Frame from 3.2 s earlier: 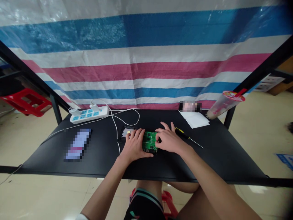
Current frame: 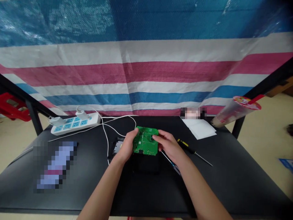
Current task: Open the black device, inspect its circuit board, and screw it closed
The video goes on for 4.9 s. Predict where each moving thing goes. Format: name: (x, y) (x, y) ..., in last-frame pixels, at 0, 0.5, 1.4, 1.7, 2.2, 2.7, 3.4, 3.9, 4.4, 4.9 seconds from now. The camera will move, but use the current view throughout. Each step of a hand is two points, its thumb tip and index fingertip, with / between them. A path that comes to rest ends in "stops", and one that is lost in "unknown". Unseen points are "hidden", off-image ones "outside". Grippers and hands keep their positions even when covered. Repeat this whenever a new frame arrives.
green circuit board: (146, 141) (150, 135) (152, 134) (152, 132) (142, 129) (137, 128) (141, 136) (144, 138) (149, 146) (155, 138)
left hand: (138, 128)/(144, 133) (137, 129)/(141, 126) (125, 137)/(120, 138) (149, 140)/(139, 121) (148, 142)/(138, 120) (130, 135)/(145, 126) (136, 149)/(151, 130) (132, 145)/(152, 132) (135, 162)/(151, 135) (130, 131)/(139, 122)
right hand: (152, 135)/(150, 133) (157, 132)/(157, 132) (160, 129)/(159, 131) (159, 130)/(158, 128) (162, 134)/(159, 130) (169, 140)/(173, 144) (160, 131)/(155, 130) (162, 132)/(156, 130) (157, 136)/(158, 138) (164, 133)/(164, 134)

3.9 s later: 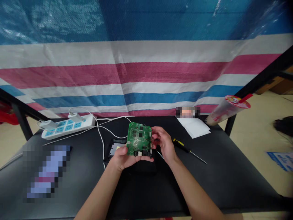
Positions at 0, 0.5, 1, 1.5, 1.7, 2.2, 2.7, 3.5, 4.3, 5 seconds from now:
green circuit board: (139, 140) (144, 147) (150, 139) (145, 152) (148, 156) (145, 163) (144, 161) stops
left hand: (127, 148)/(147, 133) (130, 165)/(147, 136) (124, 133)/(134, 123) (131, 133)/(132, 130) (140, 143)/(143, 136) (137, 183)/(147, 143) (139, 180)/(142, 143) (141, 181)/(141, 150) (142, 180)/(141, 151) (118, 153)/(121, 148)
right hand: (157, 133)/(151, 130) (153, 137)/(153, 139) (159, 133)/(160, 135) (152, 146)/(152, 143) (152, 149)/(151, 145) (151, 155)/(150, 150) (152, 152)/(149, 149) (152, 154)/(149, 149) (155, 164)/(153, 161) (183, 162)/(179, 159)

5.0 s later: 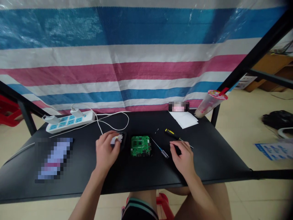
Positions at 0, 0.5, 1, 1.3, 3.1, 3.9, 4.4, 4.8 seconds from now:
black device cover with label: (118, 141) (118, 141) (118, 141) (117, 141) (101, 138) (127, 151) (167, 142) (164, 137)
left hand: (117, 139)/(120, 136) (117, 150)/(117, 145) (124, 150)/(119, 144) (123, 149)/(118, 146) (92, 139)/(92, 141) (113, 156)/(122, 146) (122, 142)/(122, 136) (128, 145)/(132, 139)
right hand: (172, 145)/(169, 143) (162, 151)/(161, 144) (163, 150)/(162, 145) (164, 150)/(162, 145) (165, 149)/(163, 145) (125, 168)/(127, 139) (182, 150)/(165, 129) (172, 143)/(162, 129)

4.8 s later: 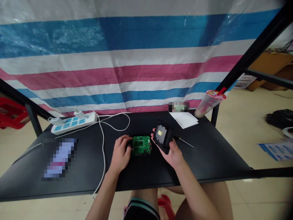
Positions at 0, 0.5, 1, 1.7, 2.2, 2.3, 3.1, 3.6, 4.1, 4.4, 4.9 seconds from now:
black device cover with label: (163, 136) (163, 140) (142, 147) stops
left hand: (129, 145)/(133, 139) (134, 145)/(137, 142) (121, 143)/(123, 134) (131, 143)/(131, 136) (133, 144)/(131, 135) (134, 144)/(130, 135) (134, 144)/(132, 137) (134, 145)/(134, 136) (134, 145)/(135, 136) (135, 145)/(135, 135) (137, 147)/(135, 135)
right hand: (170, 142)/(161, 129) (158, 151)/(165, 133) (143, 161)/(142, 143) (142, 158)/(136, 141) (143, 158)/(136, 141) (143, 158)/(136, 141) (142, 159)/(136, 142) (142, 161)/(136, 141) (141, 160)/(136, 141) (144, 152)/(142, 133) (145, 151)/(143, 137)

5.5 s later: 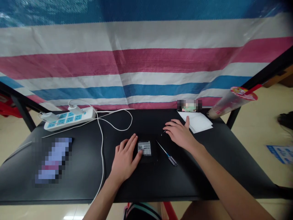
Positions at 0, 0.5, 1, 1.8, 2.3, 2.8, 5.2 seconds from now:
right hand: (168, 130)/(163, 131) (167, 130)/(164, 133) (170, 128)/(167, 132) (154, 142)/(151, 146) (157, 137)/(153, 137) (153, 139)/(150, 141) unknown

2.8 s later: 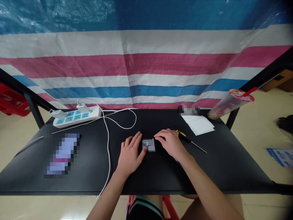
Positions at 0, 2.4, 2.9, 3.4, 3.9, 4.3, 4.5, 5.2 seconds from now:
black smartphone: (189, 111) hidden hidden hidden (198, 103) (200, 103) (199, 103) (196, 101)

